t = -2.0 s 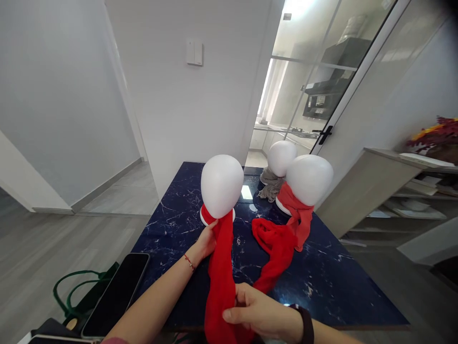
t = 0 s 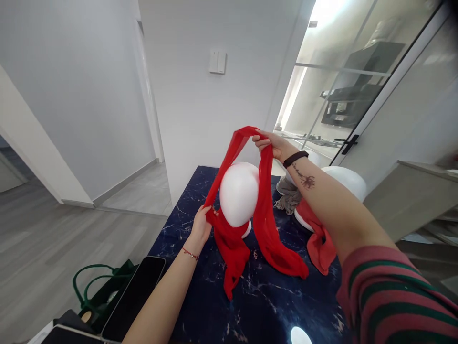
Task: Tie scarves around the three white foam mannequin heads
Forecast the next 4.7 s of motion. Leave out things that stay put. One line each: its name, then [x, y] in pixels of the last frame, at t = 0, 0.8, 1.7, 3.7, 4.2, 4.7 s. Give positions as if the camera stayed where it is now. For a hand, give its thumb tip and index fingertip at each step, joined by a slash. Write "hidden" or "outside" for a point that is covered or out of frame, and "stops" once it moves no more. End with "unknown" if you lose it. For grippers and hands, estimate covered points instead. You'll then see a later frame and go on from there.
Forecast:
bright red scarf: [229, 225] [234, 240] [238, 241] [242, 222] [231, 237] [233, 240]
left hand: [212, 208]/[210, 206] [217, 221]/[218, 211] [217, 221]/[222, 213] [214, 222]/[216, 220] [209, 191]/[211, 189] [216, 211]/[217, 207]
right hand: [256, 131]/[258, 134] [308, 222]/[316, 239] [278, 280]/[276, 275] [318, 201]/[318, 206] [254, 125]/[252, 129] [291, 190]/[289, 190]

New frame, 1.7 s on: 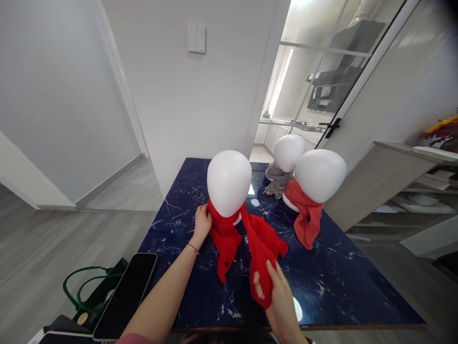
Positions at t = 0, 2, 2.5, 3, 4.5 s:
bright red scarf: [229, 229] [230, 210] [221, 226] [224, 228] [229, 223]
left hand: [208, 212]/[212, 204] [202, 213]/[204, 211] [197, 182]/[198, 181] [206, 202]/[207, 198] [224, 231]/[225, 229]
right hand: [267, 261]/[265, 256] [302, 183]/[301, 188] [238, 110]/[237, 114] [278, 175]/[276, 176] [239, 231]/[233, 232]

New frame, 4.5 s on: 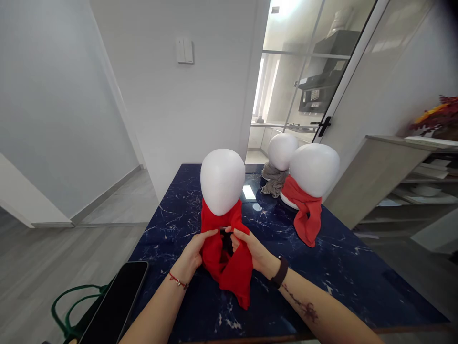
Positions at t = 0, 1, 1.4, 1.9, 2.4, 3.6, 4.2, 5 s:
left hand: [219, 233]/[221, 231] [224, 242]/[227, 234] [221, 248]/[223, 236] [209, 234]/[211, 228] [210, 233]/[216, 219] [214, 232]/[221, 223] [217, 227]/[222, 222] [222, 232]/[224, 234]
right hand: [233, 230]/[227, 232] [221, 240]/[221, 231] [227, 231]/[220, 232] [229, 231]/[221, 233] [225, 250]/[219, 236] [225, 243]/[222, 230] [231, 224]/[228, 220] [230, 224]/[230, 221]

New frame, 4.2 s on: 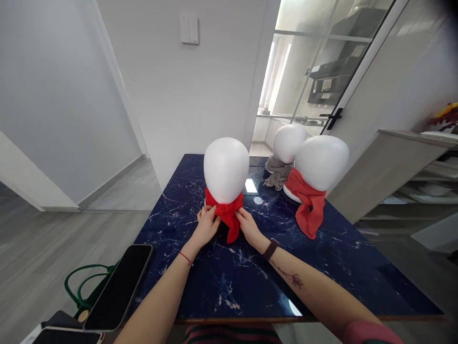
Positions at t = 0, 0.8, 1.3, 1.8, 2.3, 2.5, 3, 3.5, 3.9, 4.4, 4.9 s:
left hand: [219, 215]/[224, 211] [224, 221]/[226, 223] [219, 215]/[213, 211] [225, 222]/[214, 215] [219, 217]/[214, 212] [214, 214]/[209, 213] [203, 220]/[205, 217] [211, 217]/[211, 214] [207, 217]/[206, 212] [219, 220]/[222, 222] unknown

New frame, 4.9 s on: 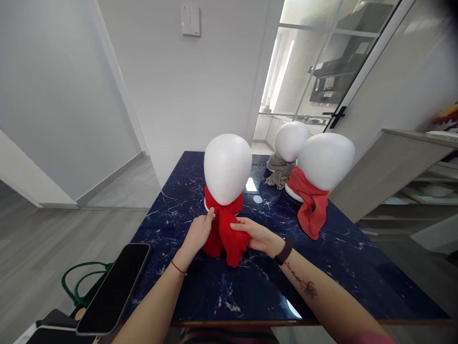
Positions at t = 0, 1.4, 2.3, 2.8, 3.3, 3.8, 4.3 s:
bright red scarf: [225, 221] [223, 225] outside [387, 271] [380, 267] [385, 271] [385, 271]
white foam mannequin head: [228, 170] [225, 169] outside [409, 205] [403, 203] [403, 208] [403, 208]
right hand: [230, 226]/[224, 225] [227, 215]/[236, 186] unknown

